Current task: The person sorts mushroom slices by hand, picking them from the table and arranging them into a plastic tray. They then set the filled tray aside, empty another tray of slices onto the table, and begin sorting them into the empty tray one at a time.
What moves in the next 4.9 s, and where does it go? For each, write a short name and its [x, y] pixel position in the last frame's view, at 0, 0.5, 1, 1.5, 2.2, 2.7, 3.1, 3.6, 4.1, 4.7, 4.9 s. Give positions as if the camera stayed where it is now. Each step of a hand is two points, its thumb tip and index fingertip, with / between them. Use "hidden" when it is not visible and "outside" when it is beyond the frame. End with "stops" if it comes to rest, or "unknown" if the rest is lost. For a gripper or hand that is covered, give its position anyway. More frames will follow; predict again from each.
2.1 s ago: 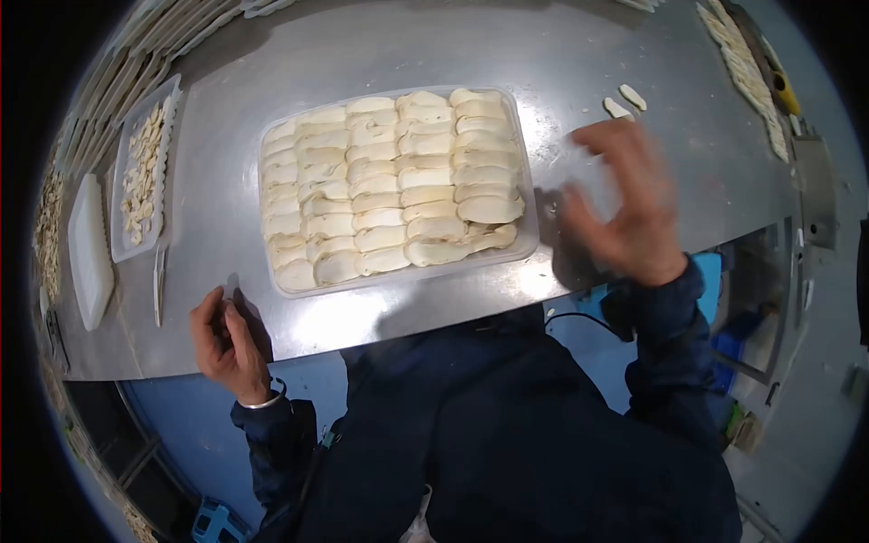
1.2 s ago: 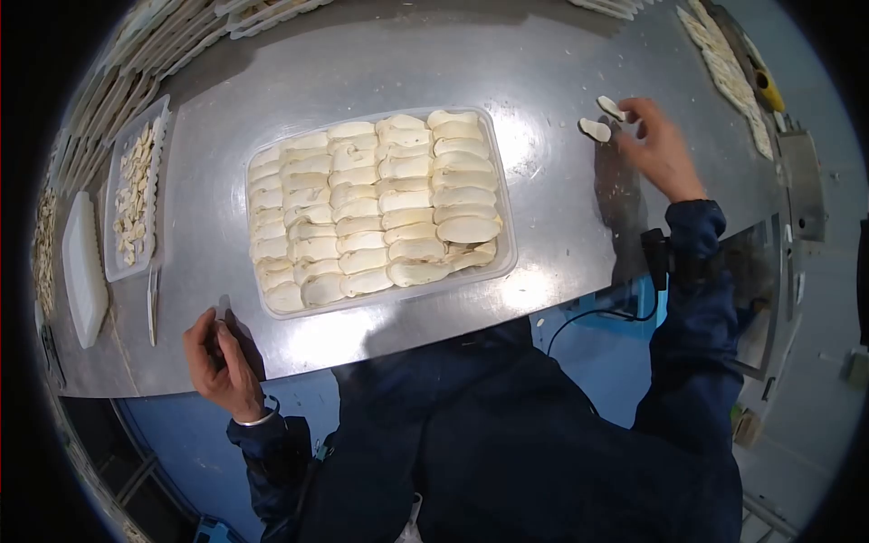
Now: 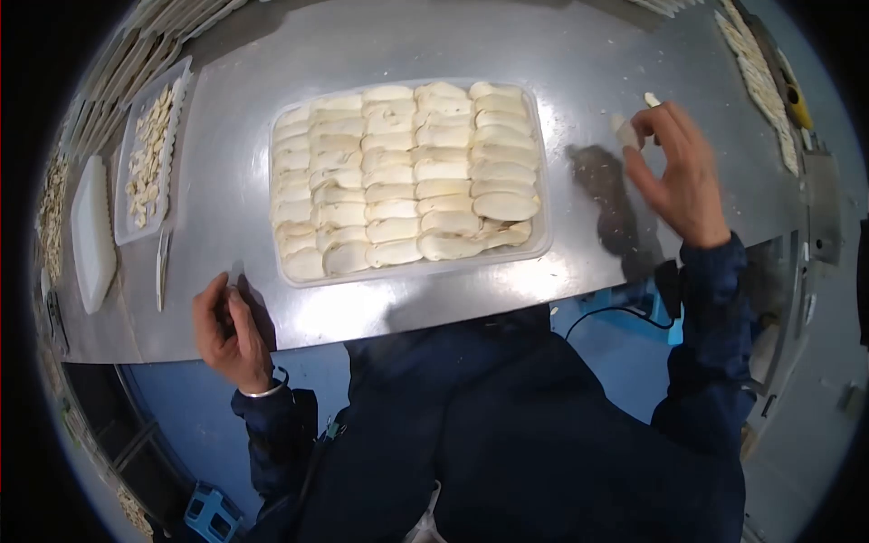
broad mushroom slice: [625, 132] [501, 222] stops
narrow mushroom slice: [652, 99] [652, 99] [652, 99] [654, 102] [506, 243] [508, 244] [502, 241] [496, 241] [492, 243] [501, 242] [501, 242]
right hand: [634, 152]/[643, 133] [527, 243]/[530, 217] [583, 200]/[591, 167] [662, 114]/[670, 106] [534, 255]/[532, 231] [618, 184]/[620, 159] [534, 243]/[543, 227] [525, 233]/[524, 221] [521, 238]/[511, 228] [520, 233]/[509, 204] [520, 233]/[509, 207]

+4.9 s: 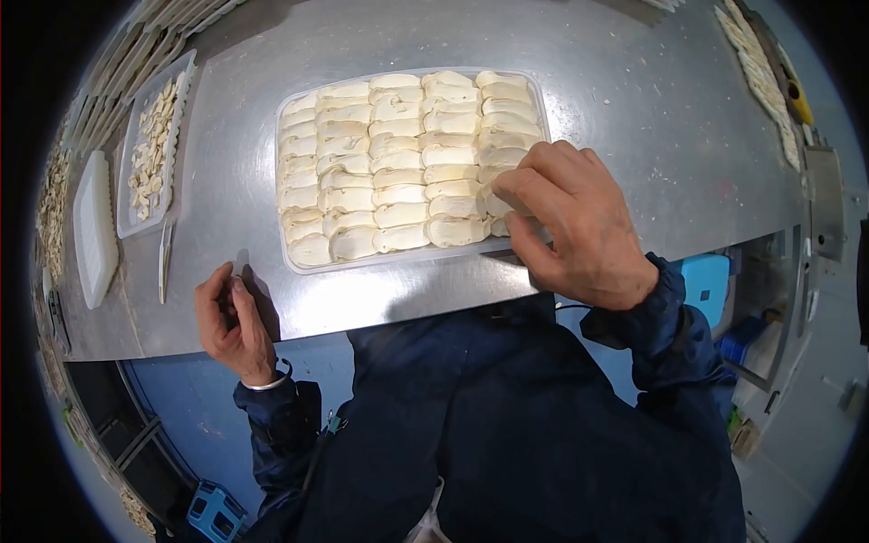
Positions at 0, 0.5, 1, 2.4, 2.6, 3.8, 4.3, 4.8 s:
plastic tray of neatly arranged mushroom slices: [414, 167] [414, 167] [413, 163] [732, 166] [754, 173] [780, 140] [777, 128] [780, 129]
left hand: [234, 282]/[227, 266] [232, 282]/[220, 261] [270, 289]/[267, 245] [280, 252]/[274, 219] [277, 249]/[273, 219] [295, 266]/[286, 241] [304, 263]/[297, 237] [310, 264]/[298, 242]
right hand: [528, 216]/[517, 191] [634, 111]/[625, 89] [537, 59]/[519, 68] [758, 213]/[752, 213] [768, 225]/[764, 225] [772, 169]/[769, 167] [771, 159]/[768, 159] [775, 165]/[771, 164]

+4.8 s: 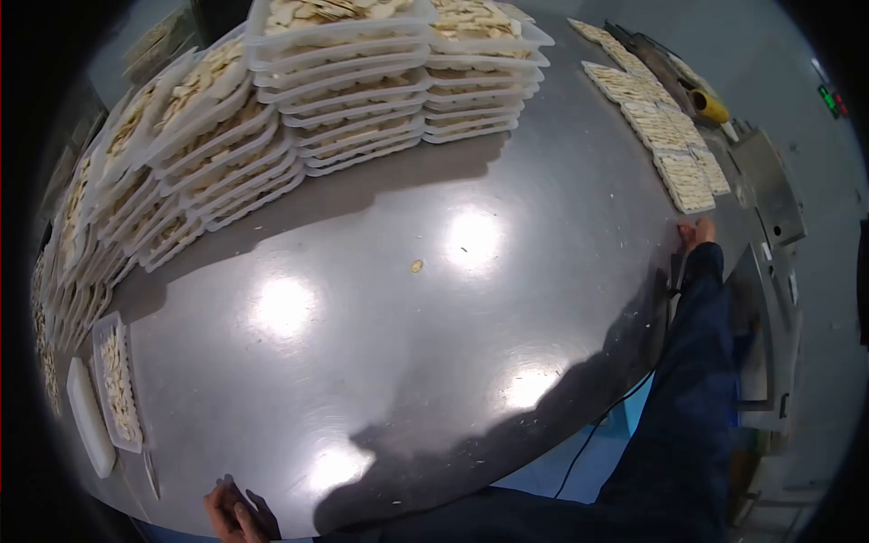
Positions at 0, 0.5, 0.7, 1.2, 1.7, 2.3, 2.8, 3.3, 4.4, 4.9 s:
left hand: [235, 500]/[226, 485] [237, 501]/[229, 488] [237, 507]/[228, 492] [193, 502]/[188, 485] [68, 394]/[64, 379] [56, 323]/[64, 326] [58, 315]/[65, 317] [92, 323]/[84, 318] [85, 309]/[92, 304] [87, 310]/[92, 307]
right hand: [696, 219]/[692, 219] [613, 218]/[614, 215] [499, 318]/[508, 286] [485, 443]/[477, 411] [461, 461]/[452, 441] [447, 460]/[440, 443] [448, 457]/[441, 438] [443, 460]/[433, 447] [444, 462]/[435, 447] [436, 465]/[429, 450]

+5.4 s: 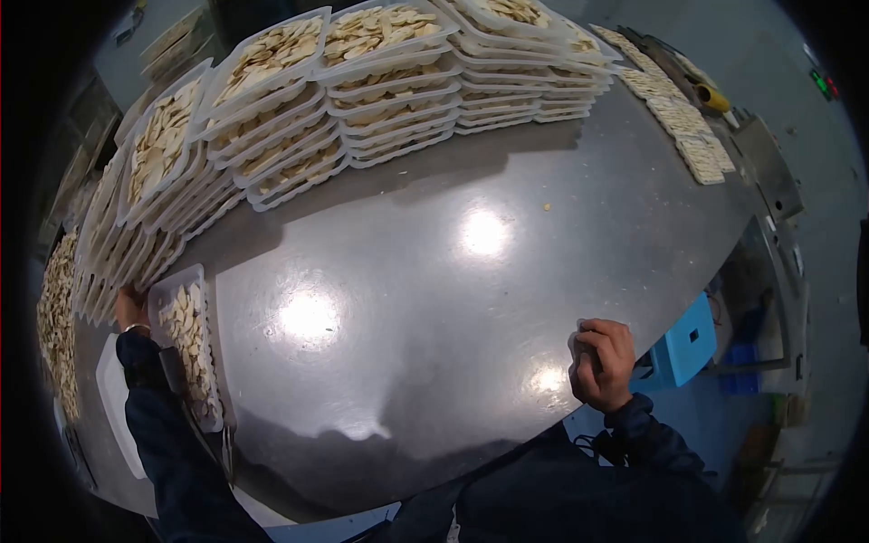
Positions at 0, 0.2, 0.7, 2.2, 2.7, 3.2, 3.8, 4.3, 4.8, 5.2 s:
translucent plastic tray for loose slices: hidden hidden [73, 277] [73, 277] [73, 277] [73, 277] [73, 277] [81, 259] stops
left hand: [124, 279]/[131, 274] [145, 287]/[137, 279] [139, 270]/[144, 266] [104, 254]/[102, 237] [89, 243]/[94, 236] [95, 232]/[93, 233] [90, 235]/[94, 226] [82, 300]/[90, 302] [94, 277]/[99, 283] [95, 270]/[98, 276]

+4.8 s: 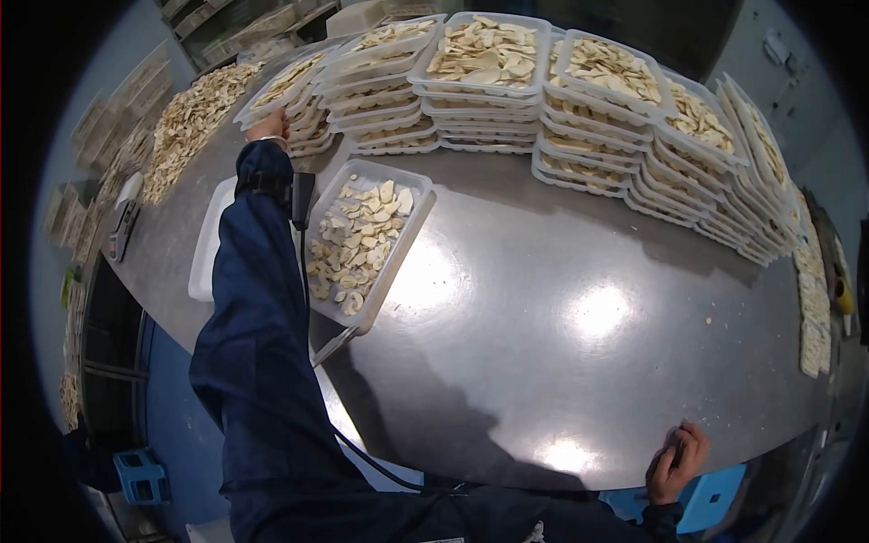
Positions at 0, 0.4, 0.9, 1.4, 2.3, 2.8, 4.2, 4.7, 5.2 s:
translucent plastic tray for loose slices: [285, 81] [287, 81] [278, 79] [207, 74] [598, 379] [620, 384] stops
plastic tray of loose mushroom slices: [289, 99] [290, 97] [286, 94] [232, 93] [565, 418] [574, 419] [576, 419] [577, 420] [568, 404]
heap of loose mushroom slices: hidden hidden hidden [207, 80] [569, 351] [587, 344] stops
left hand: [282, 107]/[284, 116] [286, 103]/[286, 110] [267, 105]/[270, 110] [183, 151]/[193, 146] [482, 397]/[485, 400] [493, 357]/[496, 350] [496, 368]/[495, 345] [503, 369]/[499, 342] [511, 351]/[505, 352]
right hand: [674, 451]/[680, 437] [674, 451]/[680, 437] [674, 452]/[682, 439] [676, 455]/[686, 441] [691, 430]/[701, 405] [678, 413]/[685, 376] [672, 409]/[678, 371] [675, 405]/[678, 369] [678, 384]/[674, 360]

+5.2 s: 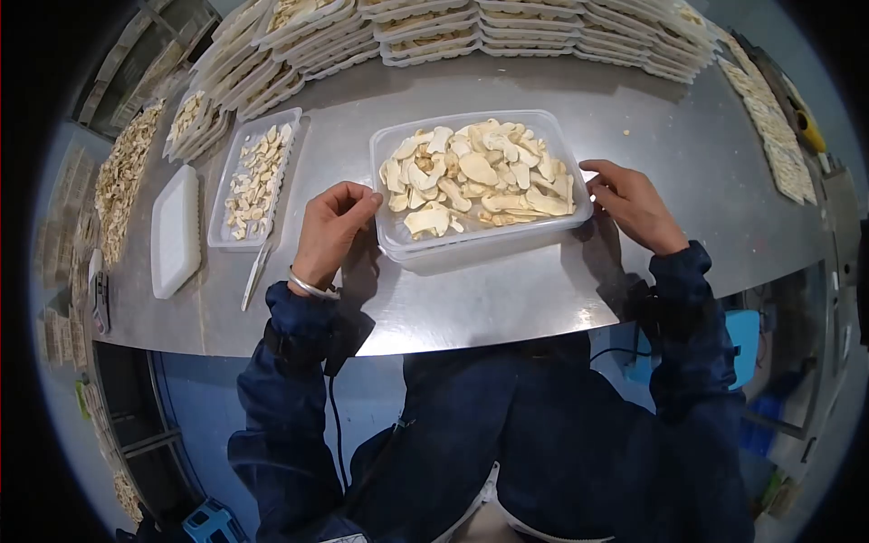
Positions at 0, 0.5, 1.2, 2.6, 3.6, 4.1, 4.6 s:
translucent plastic tray for loose slices: [478, 178] [416, 104] [459, 124] [466, 86] [568, 60] [501, 152] [524, 286]
plastic tray of loose mushroom slices: [482, 246] [480, 194] [658, 162] [657, 147] stops
heap of loose mushroom slices: [477, 175] [413, 106] [458, 123] [469, 135] [470, 147] stops
small mushroom slice: hidden hidden hidden hidden [397, 171] [344, 111] [460, 246]
left hand: [377, 198]/[378, 204] [296, 170]/[303, 169] [352, 153]/[354, 159] [370, 141]/[367, 102] [383, 176]/[387, 159] [337, 136]/[332, 125] [432, 260]/[431, 251]
right hand: [597, 188]/[585, 169] [573, 174]/[569, 176] [716, 217]/[708, 222] [566, 116]/[573, 114] [636, 95]/[640, 104] [622, 140]/[630, 147] [616, 263]/[632, 272]

